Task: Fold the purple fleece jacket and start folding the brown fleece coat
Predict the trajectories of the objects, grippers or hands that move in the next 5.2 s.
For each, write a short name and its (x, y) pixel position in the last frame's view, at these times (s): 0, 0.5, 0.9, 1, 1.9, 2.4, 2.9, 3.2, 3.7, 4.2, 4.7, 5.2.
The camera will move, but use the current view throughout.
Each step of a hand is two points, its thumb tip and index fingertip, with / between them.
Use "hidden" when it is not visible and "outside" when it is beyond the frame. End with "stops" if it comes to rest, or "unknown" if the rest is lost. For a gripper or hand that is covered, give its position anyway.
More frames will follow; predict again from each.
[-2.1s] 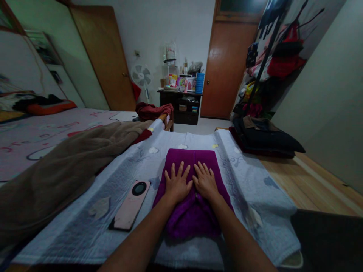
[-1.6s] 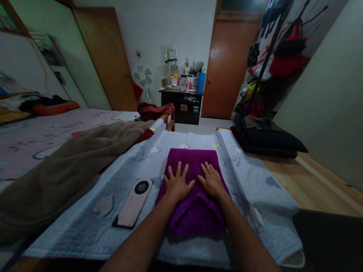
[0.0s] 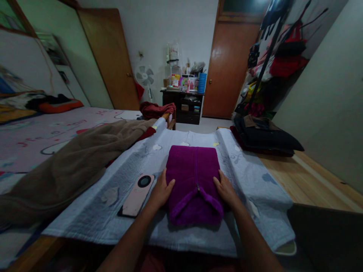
left hand: (174, 179)/(167, 168) (173, 181)/(174, 179) (172, 182)/(171, 173) (170, 179)/(169, 170) (162, 173)/(158, 162) (165, 190)/(165, 185) (176, 188)/(178, 186) (176, 187)/(176, 182) (170, 162)/(172, 159) unknown
right hand: (213, 178)/(216, 170) (214, 165)/(212, 169) (214, 164)/(211, 165) (216, 164)/(212, 164) (221, 178)/(223, 174) (211, 153)/(213, 154) unknown

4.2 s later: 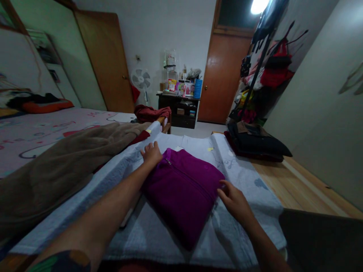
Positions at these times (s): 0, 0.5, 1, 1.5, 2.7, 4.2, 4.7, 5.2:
purple fleece jacket: (184, 186) (184, 189) (184, 189) (183, 188) (249, 175) (278, 185) (268, 181) (268, 181)
right hand: (215, 189)/(215, 181) (193, 180)/(191, 170) (195, 173)/(194, 168) (196, 165)/(199, 168) (268, 161)/(263, 158) (302, 183)/(305, 185) (265, 173)/(266, 168) (267, 173)/(267, 168)

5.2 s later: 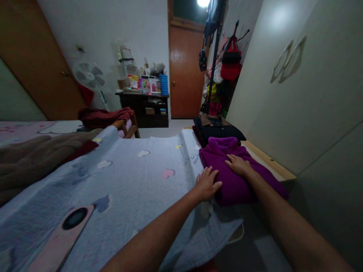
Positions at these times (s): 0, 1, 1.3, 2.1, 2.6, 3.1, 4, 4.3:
brown fleece coat: (34, 159) (34, 159) (34, 159) outside outside outside outside outside
left hand: (221, 183)/(218, 172) (127, 224)/(131, 208) (119, 226)/(124, 209) outside outside (94, 178)/(102, 160) outside outside
right hand: (226, 160)/(226, 155) (163, 183)/(165, 176) (163, 183)/(165, 176) (163, 183)/(165, 176) (163, 183)/(165, 176) (163, 183)/(166, 176) (65, 205)/(89, 167) (94, 187)/(85, 176)

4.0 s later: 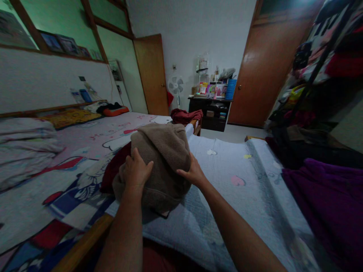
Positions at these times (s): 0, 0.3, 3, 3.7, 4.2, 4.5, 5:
brown fleece coat: (158, 166) (159, 166) (209, 189) (207, 194) (211, 192) (212, 190) (207, 187)
left hand: (151, 161)/(135, 149) (149, 156)/(145, 147) (233, 200)/(234, 193) (219, 175)/(216, 163) (208, 159)/(208, 152) (212, 163)/(209, 156) (205, 149)/(202, 146)
right hand: (177, 173)/(188, 152) (189, 168)/(184, 158) unknown

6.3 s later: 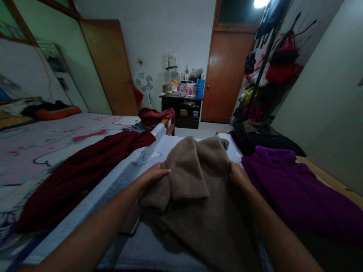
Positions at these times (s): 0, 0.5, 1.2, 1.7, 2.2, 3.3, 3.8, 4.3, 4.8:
brown fleece coat: (199, 198) (201, 195) (192, 187) (194, 190) (185, 193) (175, 187) (185, 184) (199, 191) (195, 192)
left hand: (171, 172)/(169, 167) (183, 161)/(177, 154) (136, 138)/(131, 132) (180, 202)/(188, 179) (163, 181)/(166, 177) (173, 174)/(174, 164) (218, 192)/(215, 171) (168, 205)/(174, 182) (127, 198)/(134, 177)
right hand: (229, 172)/(226, 161) (220, 162)/(223, 157) (217, 156)/(215, 149) (216, 170)/(216, 163) (213, 174)/(208, 159) unknown

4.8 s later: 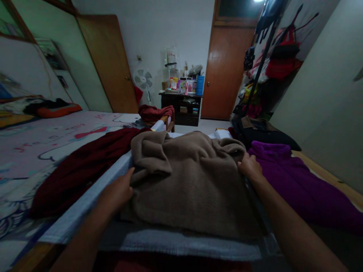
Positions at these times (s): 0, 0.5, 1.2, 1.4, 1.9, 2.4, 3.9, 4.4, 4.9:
brown fleece coat: (193, 183) (194, 184) (189, 183) (187, 186) (187, 185) (187, 183) (187, 169) stops
left hand: (129, 189)/(135, 170) (150, 173)/(153, 157) (140, 139)/(142, 133) unknown
right hand: (238, 161)/(243, 156) (236, 155)/(234, 145) (232, 160)/(228, 155) (224, 173)/(222, 167) (210, 176)/(212, 167) (207, 162)/(208, 163) (209, 139)/(211, 138) (209, 137)/(208, 136) (206, 136)/(205, 136)

